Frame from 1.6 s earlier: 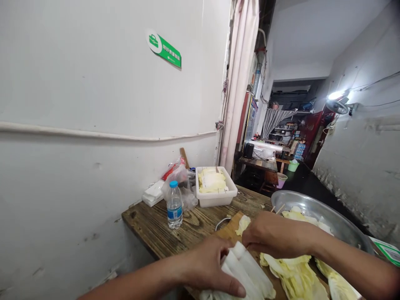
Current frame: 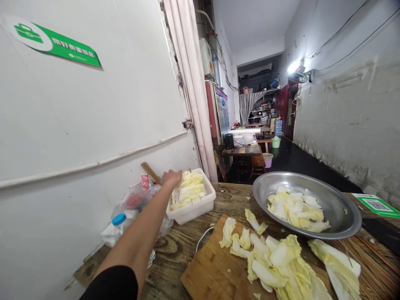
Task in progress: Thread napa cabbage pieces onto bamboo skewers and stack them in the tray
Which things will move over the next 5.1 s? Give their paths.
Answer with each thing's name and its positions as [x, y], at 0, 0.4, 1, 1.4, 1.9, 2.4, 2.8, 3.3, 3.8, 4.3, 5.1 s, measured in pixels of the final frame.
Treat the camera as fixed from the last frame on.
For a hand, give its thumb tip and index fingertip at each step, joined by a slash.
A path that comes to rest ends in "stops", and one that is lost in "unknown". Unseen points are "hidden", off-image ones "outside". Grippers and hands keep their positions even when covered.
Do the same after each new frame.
large napa cabbage leaf: [341, 277] [341, 277] [341, 277] [341, 277] [341, 277] [341, 277] [341, 277] [347, 296] outside outside outside
left hand: [185, 170]/[181, 169] [202, 182]/[195, 178] [198, 222]/[195, 203] outside outside outside outside outside outside outside outside

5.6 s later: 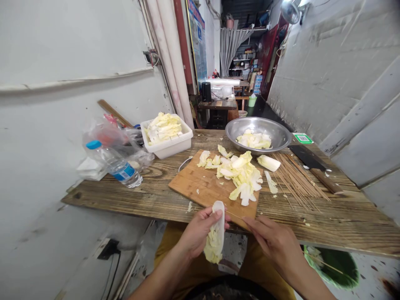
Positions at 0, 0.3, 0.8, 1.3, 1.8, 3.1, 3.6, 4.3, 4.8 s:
thin bamboo skewer: [239, 217] [239, 218] [242, 220] [243, 223] [247, 278] [276, 203] [302, 205] [262, 203] [257, 206]
large napa cabbage leaf: [216, 233] [215, 235] [217, 239] [218, 243] [228, 270] [253, 210] [275, 201] [249, 213] [244, 215]
small pale cabbage piece: hidden hidden hidden hidden hidden hidden hidden [225, 196] [218, 203]
left hand: [224, 210]/[225, 214] [224, 212]/[227, 217] [230, 216]/[232, 220] [231, 222]/[232, 224] [228, 274]/[235, 265] [239, 195]/[244, 181] [241, 167]/[240, 167] [225, 181]/[223, 181] [223, 184]/[222, 189]
right hand: [254, 227]/[241, 220] [254, 227]/[242, 220] [258, 230]/[244, 223] [258, 233]/[244, 227] outside/[255, 282] [282, 213]/[271, 205] [307, 215]/[298, 207] [277, 215]/[265, 206] [271, 219]/[261, 211]

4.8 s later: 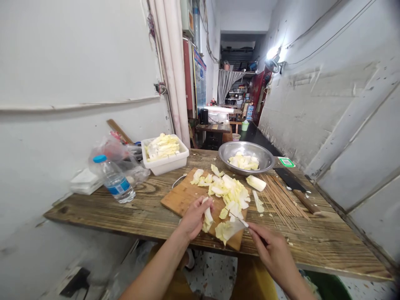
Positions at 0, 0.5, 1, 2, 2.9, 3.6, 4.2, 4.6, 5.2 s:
thin bamboo skewer: [241, 220] [247, 220] [247, 233] [234, 233] [237, 237] stops
large napa cabbage leaf: [230, 229] [240, 231] [242, 237] [252, 245] [255, 245] [255, 243] [253, 243] [251, 242] [249, 242]
small pale cabbage piece: [207, 217] [215, 210] [216, 209] [219, 219] [222, 221] [225, 225] [225, 225] stops
left hand: [213, 198]/[211, 204] [215, 209]/[216, 207] [205, 221]/[214, 214] [205, 228]/[214, 219] [208, 228]/[220, 223] [212, 230]/[224, 226] [213, 231]/[225, 228] [213, 234]/[225, 230] [214, 237]/[227, 233]
right hand: [252, 232]/[244, 224] [265, 235]/[254, 225] [268, 247]/[253, 232] [281, 262]/[261, 241] [284, 270]/[262, 243] [286, 268]/[262, 243] [282, 264]/[259, 242] [276, 260]/[258, 241] [271, 262]/[254, 242]

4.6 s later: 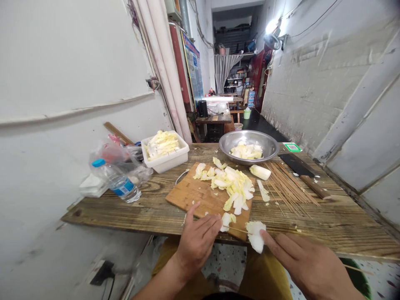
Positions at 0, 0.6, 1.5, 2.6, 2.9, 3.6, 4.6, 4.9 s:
thin bamboo skewer: [242, 231] [239, 232] [291, 222] [234, 231] [236, 234] [294, 237] [248, 211] [241, 208]
large napa cabbage leaf: [255, 235] [252, 235] [264, 224] [253, 229] [253, 229] [265, 226] [242, 217] [240, 221]
small pale cabbage piece: [227, 221] [226, 223] [269, 214] [247, 226] [248, 228] [276, 222] [245, 213] [241, 217]
left hand: [215, 229]/[227, 224] [216, 232]/[229, 228] [215, 226]/[220, 211] [244, 229]/[247, 236] [243, 233]/[250, 225] [218, 187]/[223, 184] [222, 204]/[224, 189] [215, 204]/[222, 197]
right hand: [281, 252]/[262, 234] [276, 256]/[258, 235] [295, 236]/[285, 220] [249, 231]/[251, 241] [254, 230]/[251, 234] [288, 238]/[283, 233] [265, 229]/[256, 219] [262, 231]/[253, 218]

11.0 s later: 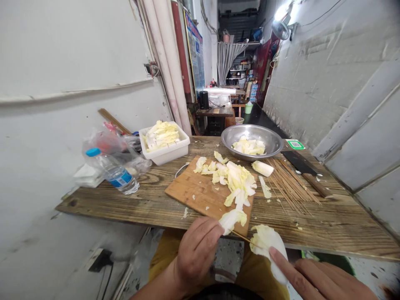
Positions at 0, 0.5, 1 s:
left hand: [215, 235]/[225, 231] [220, 235]/[228, 234] [220, 244]/[229, 234]

